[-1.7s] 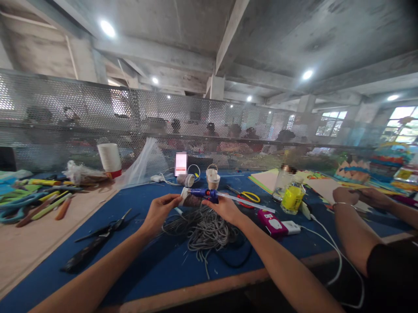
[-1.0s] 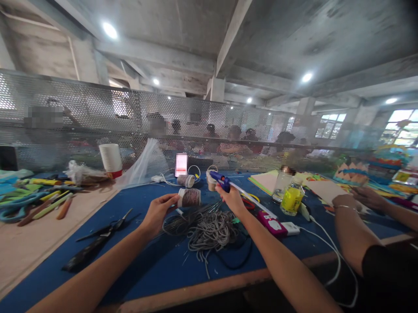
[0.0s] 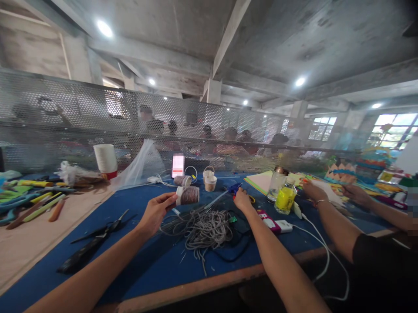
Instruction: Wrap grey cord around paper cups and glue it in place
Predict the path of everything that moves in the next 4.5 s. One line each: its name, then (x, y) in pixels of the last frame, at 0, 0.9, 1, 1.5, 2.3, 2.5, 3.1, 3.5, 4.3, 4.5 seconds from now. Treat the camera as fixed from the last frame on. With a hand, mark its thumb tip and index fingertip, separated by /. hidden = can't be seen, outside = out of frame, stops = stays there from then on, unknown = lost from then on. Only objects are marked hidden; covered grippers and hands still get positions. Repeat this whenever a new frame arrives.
cord-wrapped paper cup: (187, 195) (193, 200) (193, 201) (198, 207) (202, 212) stops
left hand: (178, 197)/(180, 195) (183, 201)/(185, 199) (183, 201)/(185, 200) (187, 205)/(189, 204) (191, 210)/(193, 211) stops

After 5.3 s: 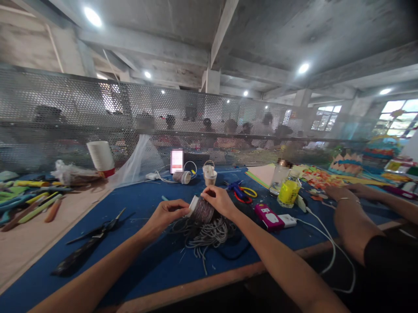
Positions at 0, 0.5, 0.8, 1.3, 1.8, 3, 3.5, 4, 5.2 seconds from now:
left hand: (190, 210)/(191, 212) (190, 211)/(191, 213) (190, 211)/(191, 212) (188, 208)/(193, 203) (189, 209)/(192, 209) (190, 210)/(193, 209) (190, 210)/(193, 209) (190, 209)/(193, 210) (183, 203)/(188, 202)
right hand: (203, 195)/(203, 196) (202, 196)/(202, 197) (203, 194)/(202, 196) (200, 196)/(200, 195) (200, 196)/(200, 196) (199, 197)/(199, 197) (198, 198)/(199, 198) (198, 199)/(199, 200) (231, 187)/(233, 183)

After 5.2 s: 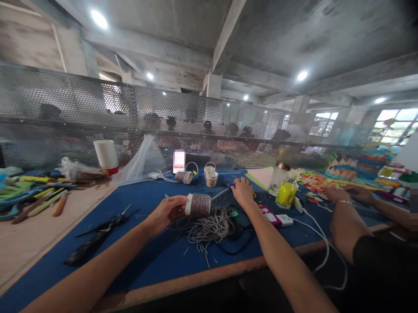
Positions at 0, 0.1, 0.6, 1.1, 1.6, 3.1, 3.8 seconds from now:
cord-wrapped paper cup: (198, 205) (199, 206) (200, 212) (200, 213) (200, 216) (195, 220) (195, 219)
left hand: (187, 201)/(192, 200) (188, 202)/(192, 202) (192, 206)/(194, 209) stops
right hand: (231, 187)/(233, 184) (221, 185)/(219, 185) (202, 199)/(202, 200) (201, 198)/(201, 199) (200, 200)/(201, 201) (195, 203)/(196, 203) (195, 203)/(196, 202)

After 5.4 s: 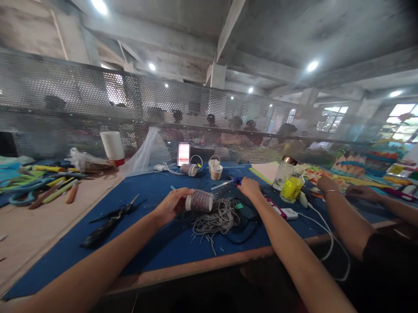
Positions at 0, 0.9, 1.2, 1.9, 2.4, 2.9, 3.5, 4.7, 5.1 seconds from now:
cord-wrapped paper cup: (199, 202) (194, 197) (190, 197) (190, 192) (190, 194) (191, 195) (192, 196) (202, 195) (204, 196)
blue hot glue gun: (238, 182) (226, 170) (208, 190) (205, 197) (207, 195) (206, 195) (206, 195) (218, 175) (214, 181)
left hand: (194, 192)/(196, 195) (189, 187)/(191, 190) (185, 186)/(190, 188) (185, 185)/(188, 187) (185, 186)/(190, 188) (186, 186)/(191, 189) (187, 186)/(192, 190) (191, 189)/(195, 190) (193, 191)/(194, 192)
right hand: (240, 186)/(245, 181) (223, 175)/(226, 173) (206, 198)/(208, 192) (203, 206)/(207, 200) (205, 203)/(208, 197) (205, 202)/(208, 197) (206, 201)/(208, 196) (213, 184)/(212, 184) (211, 189)/(211, 178)

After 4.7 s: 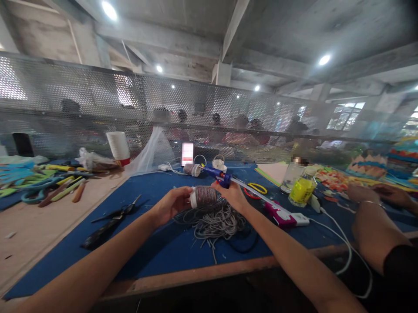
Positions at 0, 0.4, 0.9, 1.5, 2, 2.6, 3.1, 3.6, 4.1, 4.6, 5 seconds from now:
cord-wrapped paper cup: (204, 197) (205, 198) (197, 188) (193, 182) stops
blue hot glue gun: (221, 177) (217, 183) (216, 182) (216, 180) (211, 189) stops
left hand: (192, 191)/(196, 191) (194, 193)/(196, 194) (189, 187)/(191, 188) (187, 185)/(189, 186) (188, 186)/(191, 185) (188, 184)/(190, 185) (186, 183)/(189, 183) (187, 184)/(190, 185) stops
right hand: (215, 185)/(215, 185) (213, 190)/(214, 179) (212, 191)/(212, 182) (211, 189)/(210, 189) (208, 196)/(211, 196) stops

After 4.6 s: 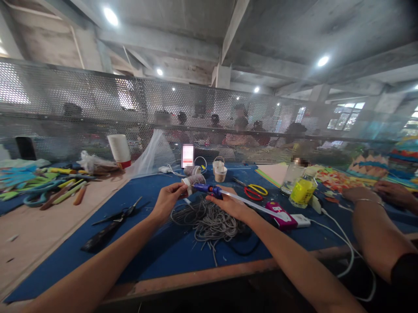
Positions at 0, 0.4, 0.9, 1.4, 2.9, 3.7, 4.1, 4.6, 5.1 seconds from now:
cord-wrapped paper cup: (194, 183) (195, 183) (196, 184) (196, 186) (197, 187) (191, 182) (195, 183) (195, 182) (200, 191)
blue hot glue gun: (211, 190) (211, 190) (212, 188) (212, 187) (221, 178) (248, 176) (245, 182) stops
left hand: (189, 186)/(191, 187) (189, 187)/(192, 188) (190, 188)/(193, 190) (192, 190)/(194, 191) (187, 188)/(188, 189) (182, 184)/(182, 184) (185, 185)/(186, 186) (186, 185)/(188, 186) (193, 190)/(195, 194)
right hand: (208, 198)/(213, 198) (208, 197)/(213, 197) (209, 196)/(213, 194) (209, 195)/(213, 194) (215, 186)/(214, 189) (251, 184)/(253, 178) (248, 184)/(249, 179) (200, 196)/(200, 195) (209, 182)/(207, 183)

